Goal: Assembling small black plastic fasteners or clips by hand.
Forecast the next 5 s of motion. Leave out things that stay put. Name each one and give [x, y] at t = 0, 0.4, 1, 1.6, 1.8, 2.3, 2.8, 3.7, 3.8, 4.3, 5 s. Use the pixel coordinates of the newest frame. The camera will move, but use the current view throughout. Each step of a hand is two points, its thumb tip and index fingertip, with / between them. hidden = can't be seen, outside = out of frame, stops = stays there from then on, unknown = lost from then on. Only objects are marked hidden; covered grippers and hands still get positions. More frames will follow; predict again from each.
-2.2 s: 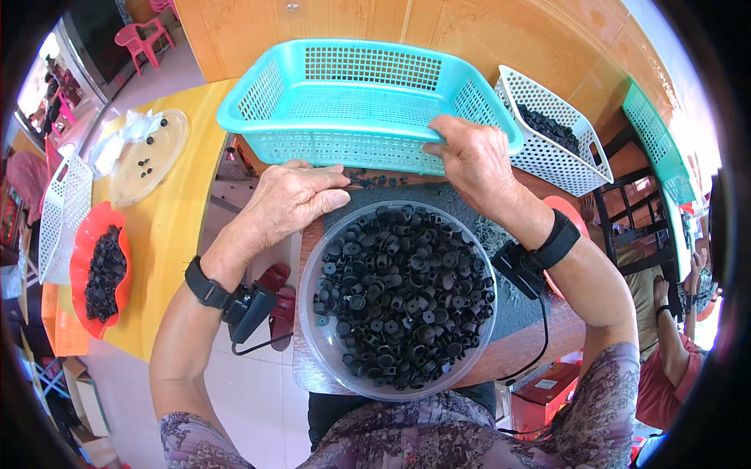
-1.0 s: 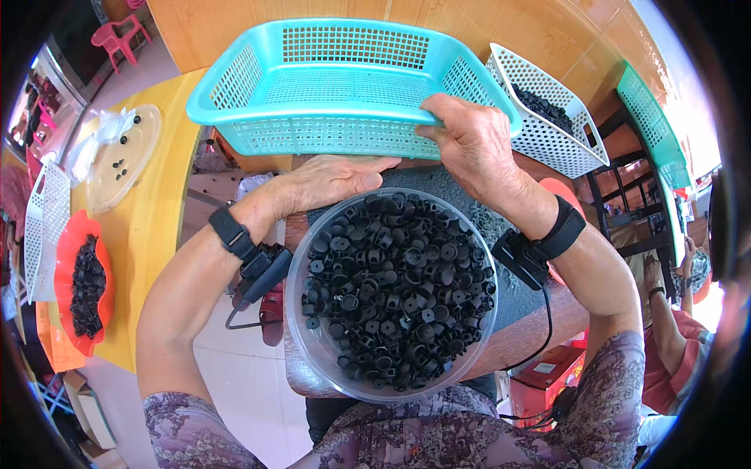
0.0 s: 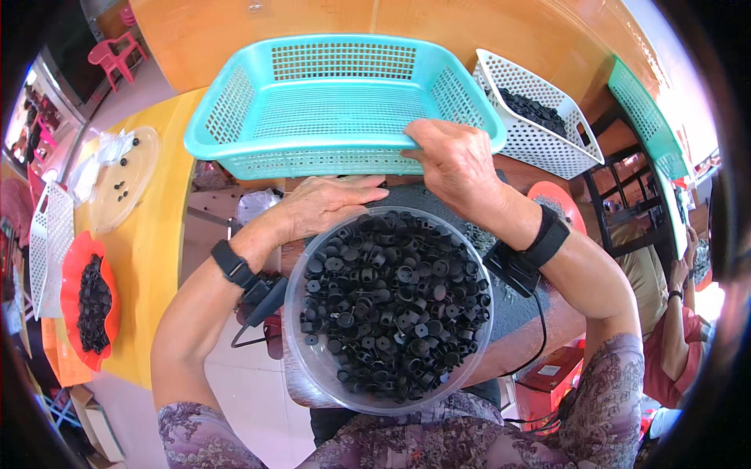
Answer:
teal perforated plastic basket: [343, 110] [346, 109] [341, 108] [343, 106] [346, 108] [342, 108] [307, 134] [341, 113] stops
left hand: [367, 215]/[385, 195] [364, 219]/[381, 195] [351, 214]/[378, 198] [362, 219]/[382, 198] [355, 214]/[378, 198] [358, 219]/[383, 201] [335, 199]/[374, 185] [335, 221]/[350, 176] [333, 215]/[346, 166] [326, 220]/[342, 159] [262, 297]/[254, 270]
right hand: [413, 151]/[418, 141] [410, 150]/[421, 147] [415, 166]/[415, 157] [421, 162]/[421, 157] [424, 161]/[423, 157] [416, 158]/[420, 154] [403, 157]/[414, 148] [514, 199]/[518, 182] [515, 200]/[518, 183] [525, 218]/[526, 207] outside

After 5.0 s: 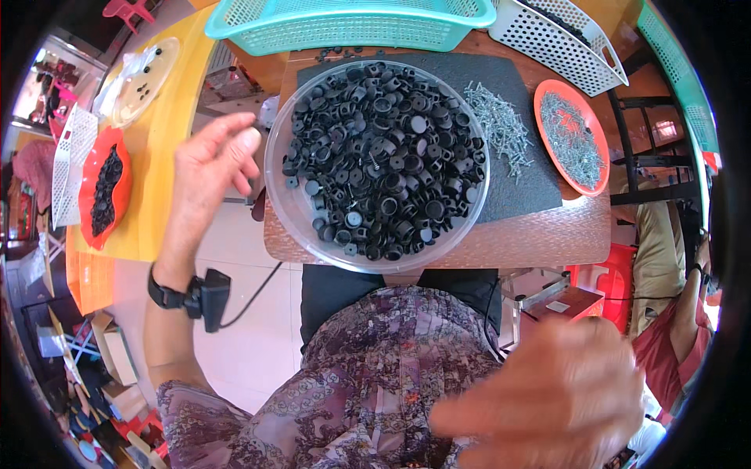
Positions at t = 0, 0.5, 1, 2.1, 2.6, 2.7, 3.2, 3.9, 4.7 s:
small black plastic cap: hidden hidden hidden hidden [407, 228] [407, 226] [401, 228] [380, 241] [332, 215]
left hand: [252, 135]/[253, 120] [273, 178]/[261, 139] [291, 198]/[283, 182] [380, 231]/[417, 192] [397, 234]/[401, 222] [397, 236]/[401, 223] [404, 241]/[400, 218] [387, 260]/[378, 228] [336, 230]/[324, 204]

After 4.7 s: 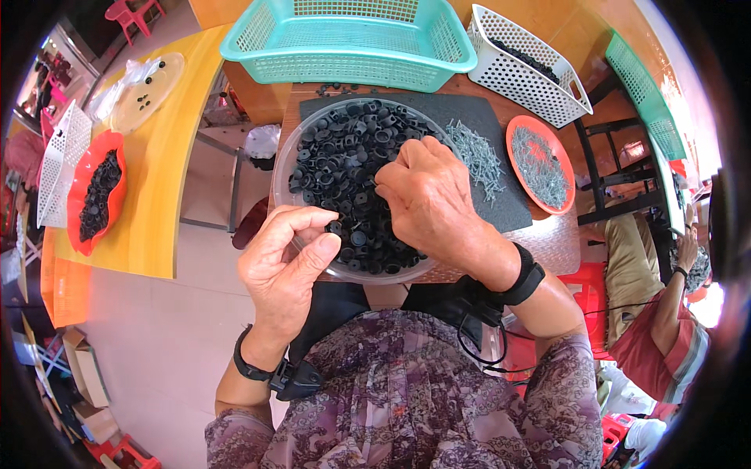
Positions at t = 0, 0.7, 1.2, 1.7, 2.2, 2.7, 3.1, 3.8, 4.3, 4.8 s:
small black plastic cap: [334, 227] [322, 226] [333, 223] [348, 226] [351, 232] [339, 226] [314, 199] [301, 219] [305, 226] [335, 227]
small metal spring: hidden hidden hidden [361, 223] [360, 221] [347, 215] [315, 189] [313, 214] [316, 222] [346, 222]
left hand: [338, 240]/[328, 218] [323, 236]/[314, 217] [333, 233]/[321, 213] [349, 235]/[344, 210] [354, 240]/[349, 219] [343, 238]/[335, 213] [317, 207]/[306, 188] [301, 224]/[294, 204] [306, 233]/[298, 212] [336, 230]/[331, 214]
right hand: [394, 187]/[389, 183] [385, 186]/[387, 186] [397, 187]/[400, 185] [376, 227]/[377, 214] [372, 227]/[374, 216] [357, 225]/[360, 205] [326, 185]/[328, 170] [378, 247]/[371, 240] [381, 256]/[374, 242] [371, 220]/[384, 204]

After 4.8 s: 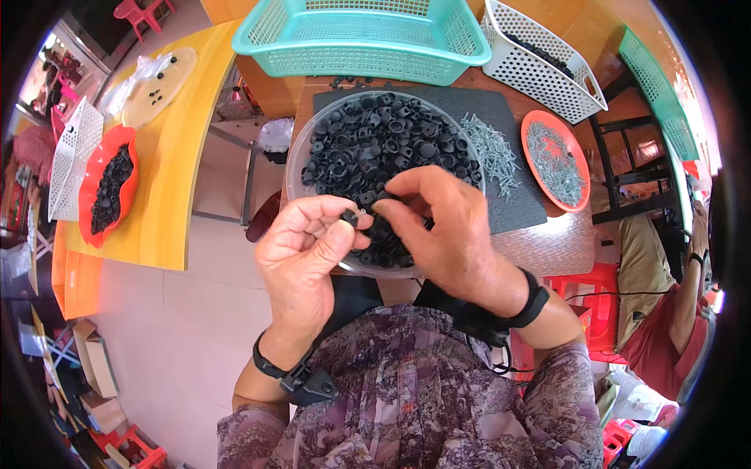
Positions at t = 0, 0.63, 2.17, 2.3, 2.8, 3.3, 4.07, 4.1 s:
small black plastic cap: [349, 218] [365, 215] [387, 223] stops
small metal spring: [360, 213] [376, 210] hidden hidden hidden hidden hidden hidden
black plastic ring housing: [383, 199] [388, 209] [397, 217] stops
left hand: [350, 222]/[345, 206] [361, 222]/[354, 200] [392, 233]/[383, 214] [396, 236]/[384, 213] [398, 237]/[382, 217] [393, 237]/[381, 217] [396, 239]/[378, 199] [396, 239]/[379, 199]
right hand: [386, 212]/[399, 196] [392, 232]/[393, 200] [405, 225]/[396, 199] [405, 225]/[396, 198] [405, 225]/[396, 198] [404, 211]/[391, 197] [402, 221]/[395, 208] [402, 221]/[395, 208]

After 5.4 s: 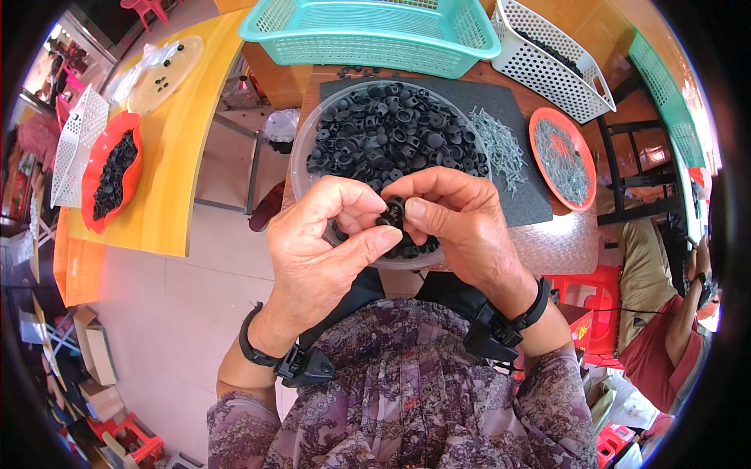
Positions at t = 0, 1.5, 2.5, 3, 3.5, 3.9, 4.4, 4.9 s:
small black plastic cap: [387, 217] [363, 212] [369, 212] [372, 208] [374, 207] stops
black plastic ring housing: [395, 210] [372, 208] [376, 207] [378, 205] stops
left hand: [397, 236]/[374, 209] [370, 228]/[348, 200] [381, 229]/[358, 198] [383, 224]/[363, 191] [384, 224]/[370, 191] [385, 225]/[374, 191] [388, 226]/[377, 187] [388, 226]/[382, 191]

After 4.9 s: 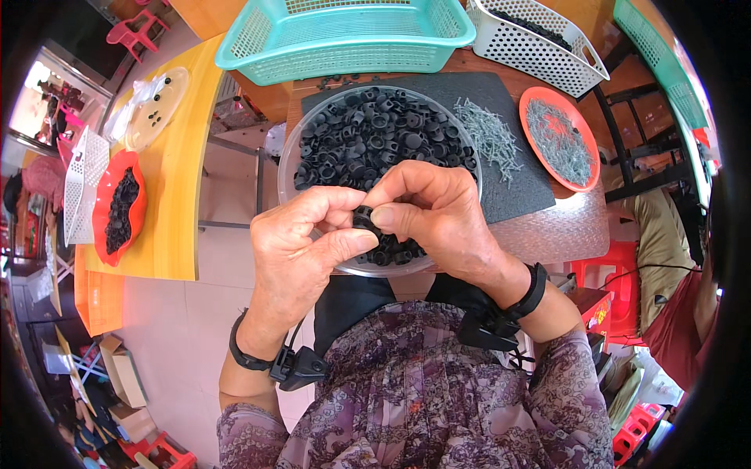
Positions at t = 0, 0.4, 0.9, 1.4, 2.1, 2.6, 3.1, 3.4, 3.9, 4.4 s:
left hand: [371, 236]/[361, 203] [376, 236]/[364, 206] [385, 230]/[366, 203] [388, 244]/[359, 218] [382, 238]/[364, 185] [296, 222]/[280, 201] [309, 224]/[308, 205] [313, 216]/[323, 204] [317, 220]/[320, 208] [325, 214]/[327, 200]
right hand: [376, 216]/[373, 209] [378, 217]/[376, 211] [381, 212]/[383, 208] [378, 224]/[383, 220] [447, 174]/[434, 160] [570, 55]/[565, 56] [562, 20]/[558, 4] [563, 33]/[566, 21] [531, 116]/[526, 100] [506, 156]/[499, 140]

